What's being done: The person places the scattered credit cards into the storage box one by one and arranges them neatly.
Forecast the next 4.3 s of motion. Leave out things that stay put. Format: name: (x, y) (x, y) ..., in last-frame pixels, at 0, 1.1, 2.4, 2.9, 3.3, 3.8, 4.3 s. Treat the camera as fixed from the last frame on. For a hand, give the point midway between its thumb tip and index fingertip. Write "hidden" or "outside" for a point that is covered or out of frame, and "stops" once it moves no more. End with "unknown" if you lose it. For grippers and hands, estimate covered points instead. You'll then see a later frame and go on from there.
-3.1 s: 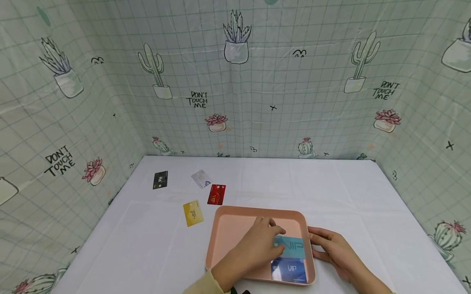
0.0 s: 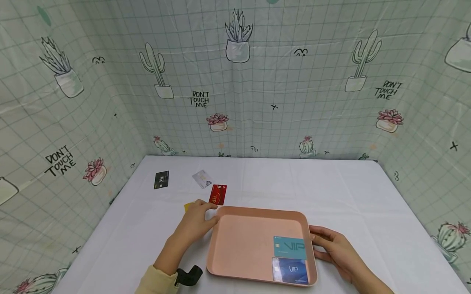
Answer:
yellow VIP card: (188, 207) (188, 207) (197, 212) (194, 215) (193, 217) (192, 214) (191, 210)
left hand: (221, 212) (206, 207) (203, 209) (199, 209) (197, 208) (192, 200) (188, 196)

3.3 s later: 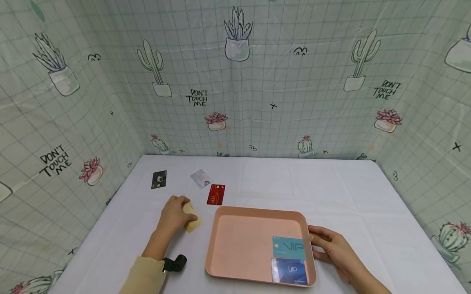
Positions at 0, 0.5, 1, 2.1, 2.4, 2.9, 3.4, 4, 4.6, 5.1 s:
yellow VIP card: (191, 217) (189, 214) (188, 210) (195, 203) (196, 202) (199, 202) (204, 202) (210, 202) (216, 205) (221, 206)
left hand: (195, 208) (189, 200) (186, 196) (187, 195) (188, 194) (190, 195) (195, 194) (201, 195) (207, 197) (211, 198)

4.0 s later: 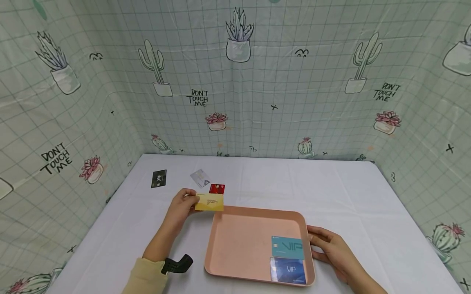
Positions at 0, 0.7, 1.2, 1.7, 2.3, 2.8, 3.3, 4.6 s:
yellow VIP card: (210, 202) (215, 204) (220, 206) (224, 207) (230, 209) (234, 210) (239, 213) (251, 219)
left hand: (200, 195) (206, 196) (211, 197) (215, 198) (221, 201) (224, 203) (229, 205) (241, 209)

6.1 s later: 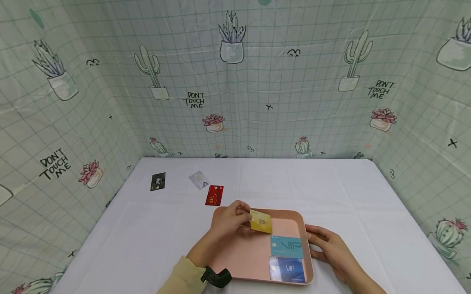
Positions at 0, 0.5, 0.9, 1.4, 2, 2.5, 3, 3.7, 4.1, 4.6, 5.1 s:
yellow VIP card: (261, 221) (265, 222) (267, 223) (273, 224) (279, 225) (279, 225) (283, 227) stops
left hand: (252, 212) (256, 214) (258, 213) (261, 214) (266, 216) (269, 217) (278, 220) (281, 221) (278, 221) (274, 216) (260, 202)

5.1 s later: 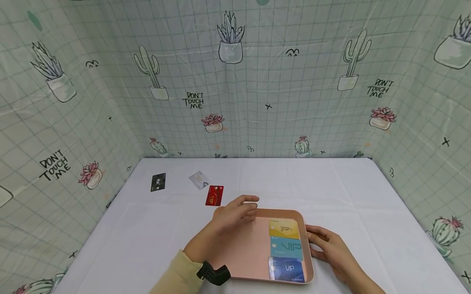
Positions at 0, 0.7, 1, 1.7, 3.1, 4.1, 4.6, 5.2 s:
red VIP card: (214, 195) (214, 195) (214, 195) (214, 195) (214, 194) (210, 195) (207, 198) (205, 198)
left hand: (260, 202) (240, 188) (232, 184) (222, 184) (218, 194) (212, 194) (205, 189) (202, 188)

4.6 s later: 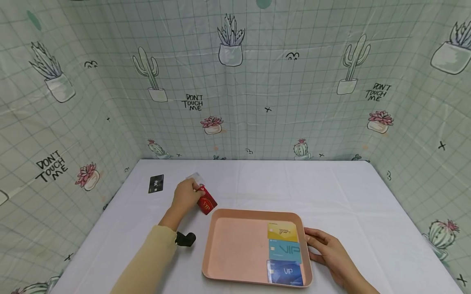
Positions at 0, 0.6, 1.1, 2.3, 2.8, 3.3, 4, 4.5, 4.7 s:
red VIP card: (206, 200) (205, 200) (214, 200) (230, 227) (232, 238) (233, 248) (227, 261) (226, 267) (225, 267)
left hand: (204, 191) (201, 190) (209, 187) (228, 215) (232, 225) (233, 234) (229, 244) (228, 251) (225, 252)

